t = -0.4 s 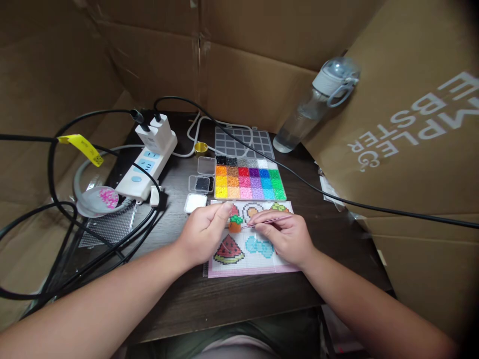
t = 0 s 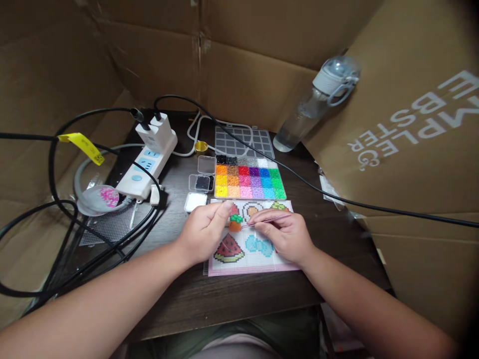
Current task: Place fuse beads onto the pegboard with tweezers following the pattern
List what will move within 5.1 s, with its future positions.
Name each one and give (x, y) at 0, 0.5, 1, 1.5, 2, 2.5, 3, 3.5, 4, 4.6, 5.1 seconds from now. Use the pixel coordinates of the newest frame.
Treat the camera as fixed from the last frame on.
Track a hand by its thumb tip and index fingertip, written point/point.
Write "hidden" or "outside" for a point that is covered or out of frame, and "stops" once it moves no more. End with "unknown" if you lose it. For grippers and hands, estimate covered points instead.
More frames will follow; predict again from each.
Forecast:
pink tweezers: (264, 221) (274, 208) (245, 159) (242, 158) (271, 216) (264, 220) (268, 215) (244, 159) (241, 159) (270, 210) (265, 220)
right hand: (255, 223)/(251, 225) (263, 206)/(257, 210) (235, 158)/(230, 163) (235, 154)/(232, 161) (259, 218)/(254, 220) (254, 223)/(251, 226) (260, 214)/(256, 218) (235, 159)/(229, 163) (232, 156)/(228, 162) (256, 210)/(251, 212) (254, 222)/(250, 222)

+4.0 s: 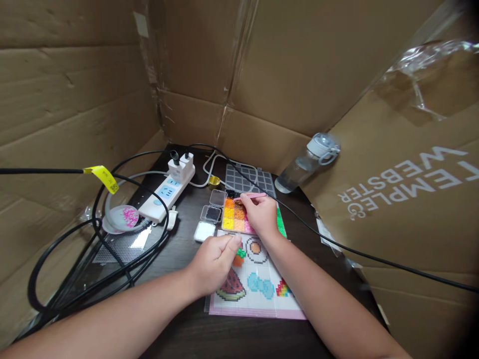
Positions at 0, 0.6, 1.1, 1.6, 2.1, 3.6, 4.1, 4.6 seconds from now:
pink tweezers: (250, 196) (274, 248) (269, 257) (271, 255) (268, 211) (268, 256) (269, 255) (275, 250)
right hand: (242, 194)/(238, 198) (261, 246)/(257, 248) (259, 257)/(255, 257) (260, 256)/(255, 257) (258, 211)/(251, 212) (260, 258)/(255, 258) (258, 256)/(254, 256) (264, 249)/(259, 250)

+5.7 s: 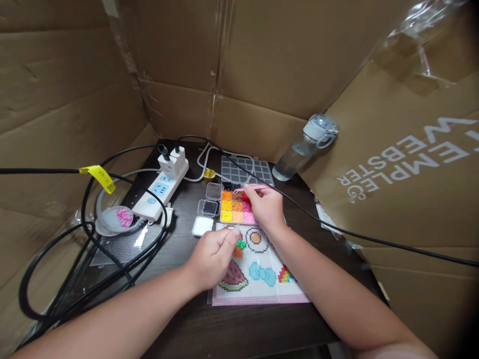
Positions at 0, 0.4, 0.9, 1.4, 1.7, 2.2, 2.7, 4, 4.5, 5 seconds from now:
pink tweezers: (252, 186) (271, 241) (266, 245) (274, 223) (247, 188) (255, 188) (268, 247) (251, 189) (247, 188) (275, 231)
right hand: (245, 186)/(241, 190) (261, 241)/(257, 242) (257, 246)/(253, 247) (260, 218)/(254, 222) (239, 187)/(235, 191) (247, 189)/(244, 194) (258, 251)/(255, 252) (242, 189)/(236, 194) (239, 184)/(236, 189) (263, 231)/(257, 235)

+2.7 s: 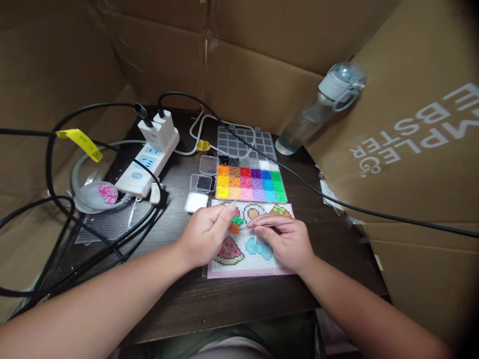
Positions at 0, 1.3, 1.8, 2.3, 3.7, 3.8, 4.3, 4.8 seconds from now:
pink tweezers: (266, 223) (250, 161) (245, 161) (275, 207) (253, 163) (247, 162) (244, 157) (269, 203)
right hand: (256, 227)/(252, 229) (239, 161)/(233, 167) (236, 156)/(233, 162) (261, 207)/(255, 211) (241, 162)/(234, 167) (237, 160)/(232, 165) (237, 154)/(234, 161) (257, 204)/(252, 209)

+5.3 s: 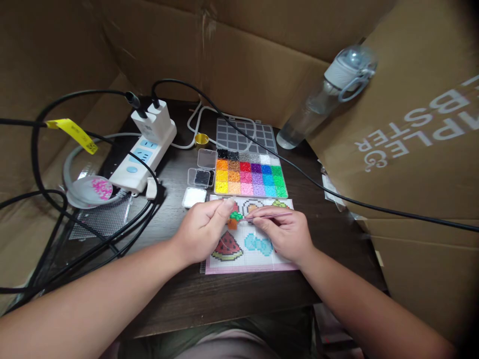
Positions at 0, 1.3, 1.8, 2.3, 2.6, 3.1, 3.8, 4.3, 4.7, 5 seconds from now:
pink tweezers: (266, 215) (266, 170) (243, 152) (270, 186) (265, 220) (263, 222) (269, 173) (246, 156) (250, 152) (280, 206)
left hand: (233, 202)/(217, 228) (232, 201)/(226, 229) (232, 201)/(226, 230) (233, 201)/(220, 229) stops
right hand: (254, 217)/(249, 219) (252, 174)/(246, 178) (235, 149)/(233, 156) (258, 196)/(253, 197) (253, 224)/(249, 224) (252, 225)/(248, 226) (255, 172)/(248, 176) (237, 152)/(234, 159) (243, 148)/(239, 155) (264, 208)/(259, 207)

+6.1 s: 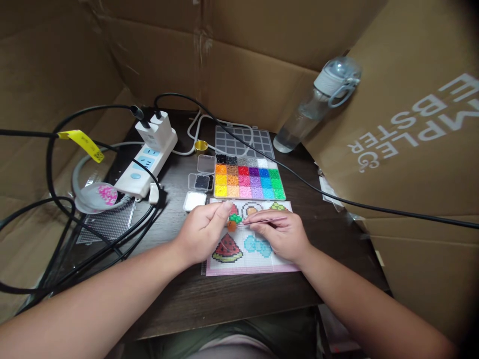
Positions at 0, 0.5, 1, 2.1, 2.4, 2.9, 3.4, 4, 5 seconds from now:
pink tweezers: (263, 220) (263, 220) (275, 183) (263, 192) (263, 216) (263, 217) (263, 171) (243, 158) (266, 186)
right hand: (250, 224)/(246, 223) (250, 224)/(245, 223) (260, 183)/(255, 185) (251, 194)/(248, 197) (251, 219)/(247, 219) (250, 220)/(245, 220) (251, 174)/(245, 177) (235, 156)/(233, 163) (255, 197)/(252, 199)

